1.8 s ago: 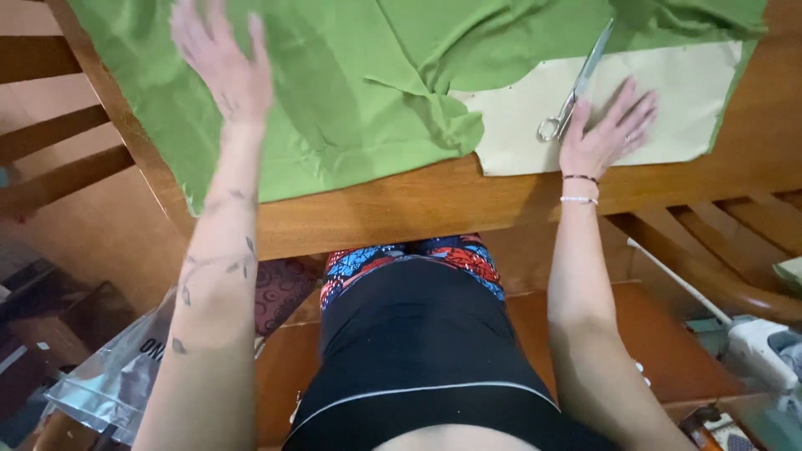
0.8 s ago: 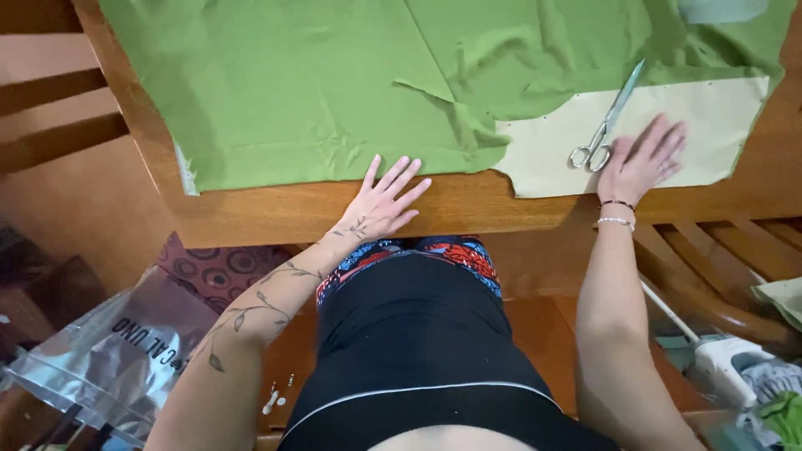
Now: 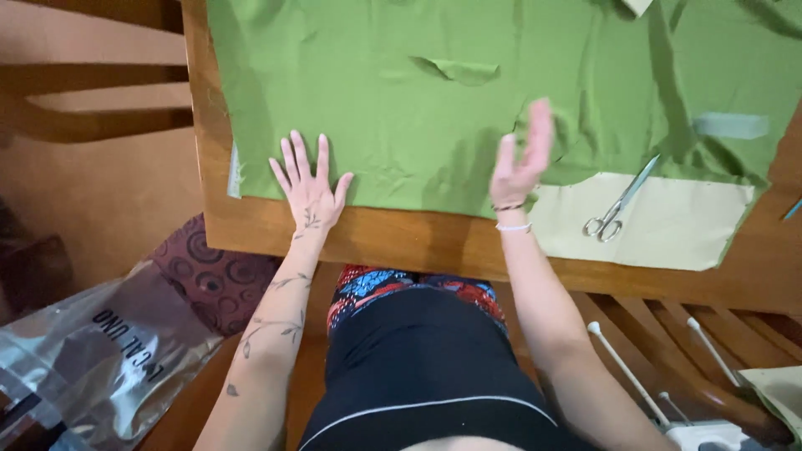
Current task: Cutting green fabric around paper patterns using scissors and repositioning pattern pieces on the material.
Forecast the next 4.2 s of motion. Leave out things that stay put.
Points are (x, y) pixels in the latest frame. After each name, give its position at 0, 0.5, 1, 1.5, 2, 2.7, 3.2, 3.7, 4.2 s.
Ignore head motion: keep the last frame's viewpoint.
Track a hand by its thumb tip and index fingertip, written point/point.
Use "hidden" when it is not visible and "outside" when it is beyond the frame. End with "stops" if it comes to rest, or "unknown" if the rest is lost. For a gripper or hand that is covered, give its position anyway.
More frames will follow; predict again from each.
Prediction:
wide cream paper pattern piece: (637, 5) (637, 5) outside (450, 155) (361, 168) (350, 166) (352, 151) (357, 146) (356, 137)
left hand: (354, 172)/(324, 135) (345, 179)/(319, 143) (407, 169)/(398, 147) (337, 148)/(426, 141) (297, 145)/(285, 127) (280, 132)/(273, 121) (277, 123)/(271, 115) (275, 136)/(255, 114) (255, 168)/(242, 152)
right hand: (510, 137)/(540, 104) (565, 38)/(598, 19) outside (510, 203)/(515, 163) (455, 188)/(461, 181) (443, 194)/(455, 188) (434, 188)/(445, 186) (442, 192)/(448, 189) (487, 183)/(490, 183)

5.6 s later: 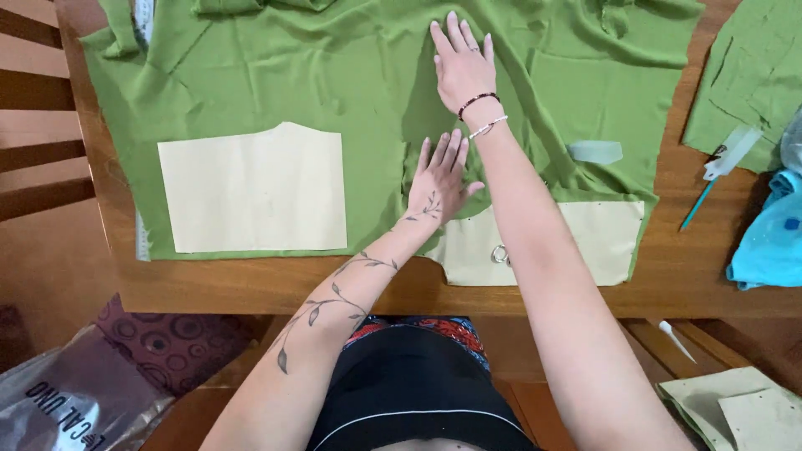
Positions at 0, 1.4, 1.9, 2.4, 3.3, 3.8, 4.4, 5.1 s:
left hand: (483, 182)/(465, 139) (486, 196)/(466, 146) (451, 113)/(438, 75) (449, 120)/(432, 74) (316, 275)/(303, 251) (217, 261)/(207, 245) (275, 284)/(269, 261) (397, 291)/(403, 257)
right hand: (440, 54)/(435, 24) (432, 48)/(433, 10) (464, 98)/(468, 75) (466, 98)/(479, 71) (392, 237)/(387, 231) (337, 227)/(345, 215) (346, 248)/(351, 238) (390, 149)/(409, 114)

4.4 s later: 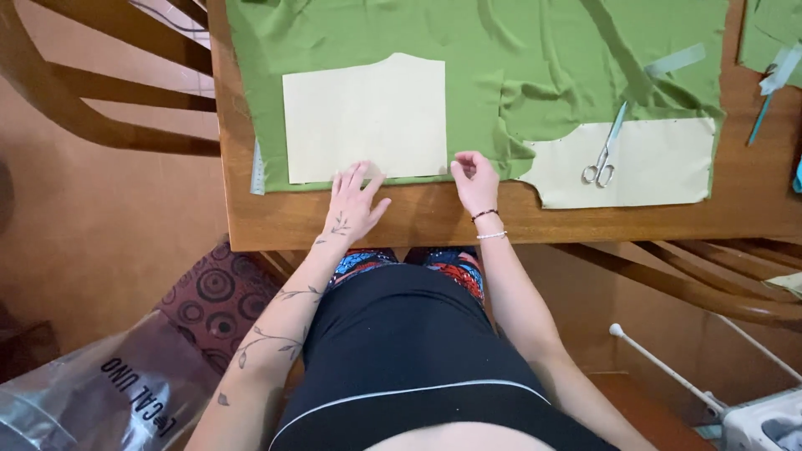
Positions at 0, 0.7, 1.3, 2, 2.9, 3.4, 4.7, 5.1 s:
left hand: (389, 201)/(384, 178) (513, 191)/(519, 156) (558, 121)/(549, 85) (551, 107)/(535, 79) (366, 177)/(359, 163) (308, 167)/(292, 154) stops
right hand: (454, 164)/(457, 156) (507, 51)/(531, 10) (520, 26)/(518, 1) (503, 26)/outside (472, 138)/(473, 127) (438, 150)/(449, 140) (434, 155)/(453, 134) (446, 146)/(455, 132)

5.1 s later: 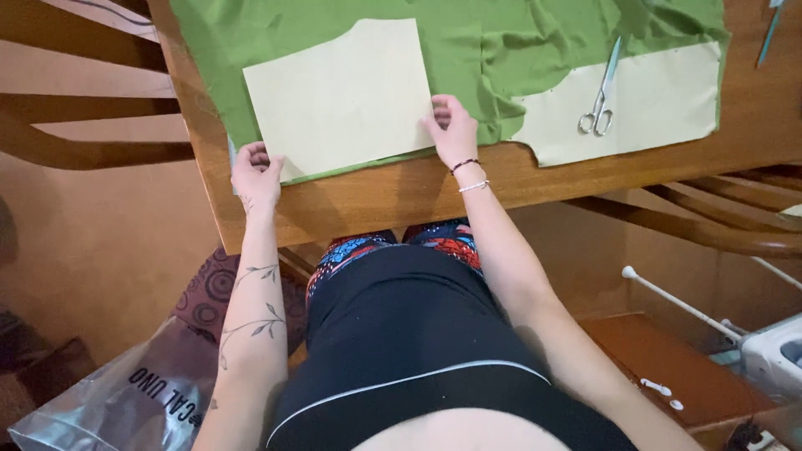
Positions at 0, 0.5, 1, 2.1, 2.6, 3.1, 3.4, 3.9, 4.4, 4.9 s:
wide cream paper pattern piece: (343, 100) (344, 96) (344, 96) (344, 96) (344, 96) (344, 96) (344, 96) (345, 106) (342, 107) (391, 105)
large green fabric: (457, 50) (457, 50) (475, 46) hidden hidden (468, 59) stops
left hand: (279, 160)/(267, 145) (321, 142)/(305, 110) (459, 40)/(485, 26) unknown
right hand: (424, 117)/(432, 100) (507, 118)/(518, 114) (464, 136)/(457, 129) (558, 17)/(553, 2) unknown

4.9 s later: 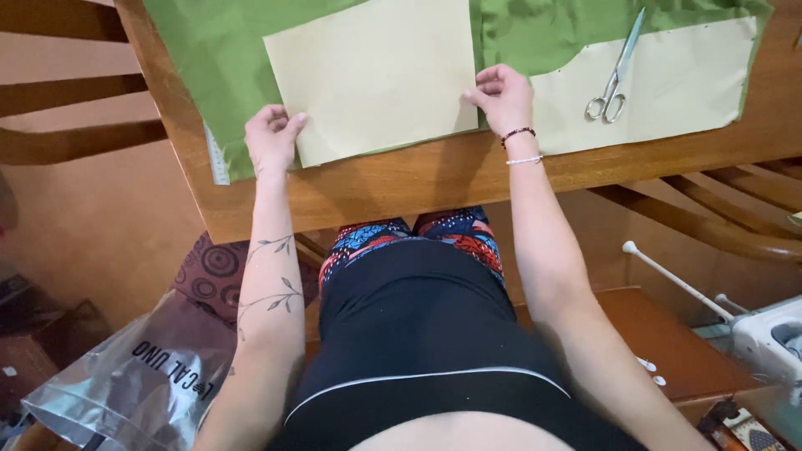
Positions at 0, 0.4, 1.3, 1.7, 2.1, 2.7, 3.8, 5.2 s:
left hand: (304, 115)/(289, 110) (311, 114)/(295, 110) (309, 107)/(295, 104) (312, 107)/(295, 104) (313, 106)/(295, 104) (314, 107)/(287, 97) (378, 119)/(367, 75) (332, 123)/(337, 94)
right hand: (462, 94)/(475, 80) (466, 94)/(479, 83) (468, 89)/(479, 76) (467, 89)/(479, 76) (467, 89)/(479, 77) (468, 88)/(481, 74) (387, 81)/(398, 30) (419, 87)/(418, 37)

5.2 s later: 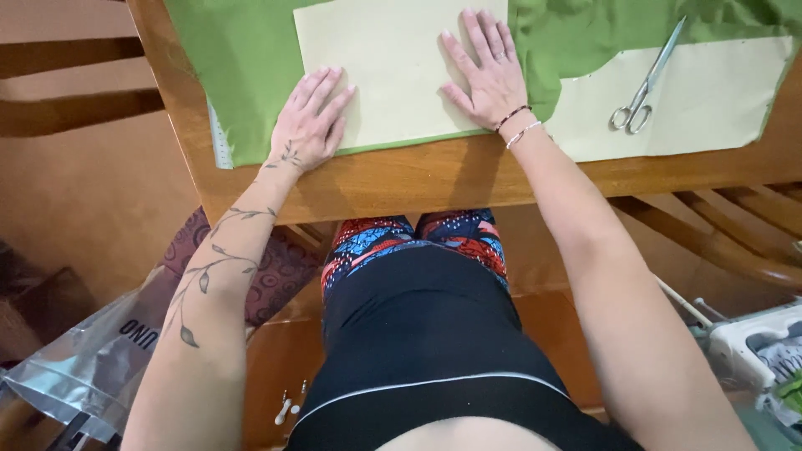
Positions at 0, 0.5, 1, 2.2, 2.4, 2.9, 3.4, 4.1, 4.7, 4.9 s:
left hand: (345, 116)/(353, 86) (391, 83)/(391, 57) (342, 103)/(341, 77) (321, 81)/(299, 75) (322, 86)/(302, 77) (315, 88)/(303, 79) (311, 87)/(298, 79) (311, 84)/(307, 71) (460, 82)/(461, 59) (468, 89)/(469, 45)
right hand: (440, 84)/(443, 29) (436, 90)/(440, 31) (435, 87)/(442, 28) (497, 86)/(516, 79) (491, 90)/(511, 83) (491, 96)/(509, 89) (487, 95)/(507, 92) (500, 92)/(489, 51) (502, 96)/(487, 43) (501, 93)/(487, 40)

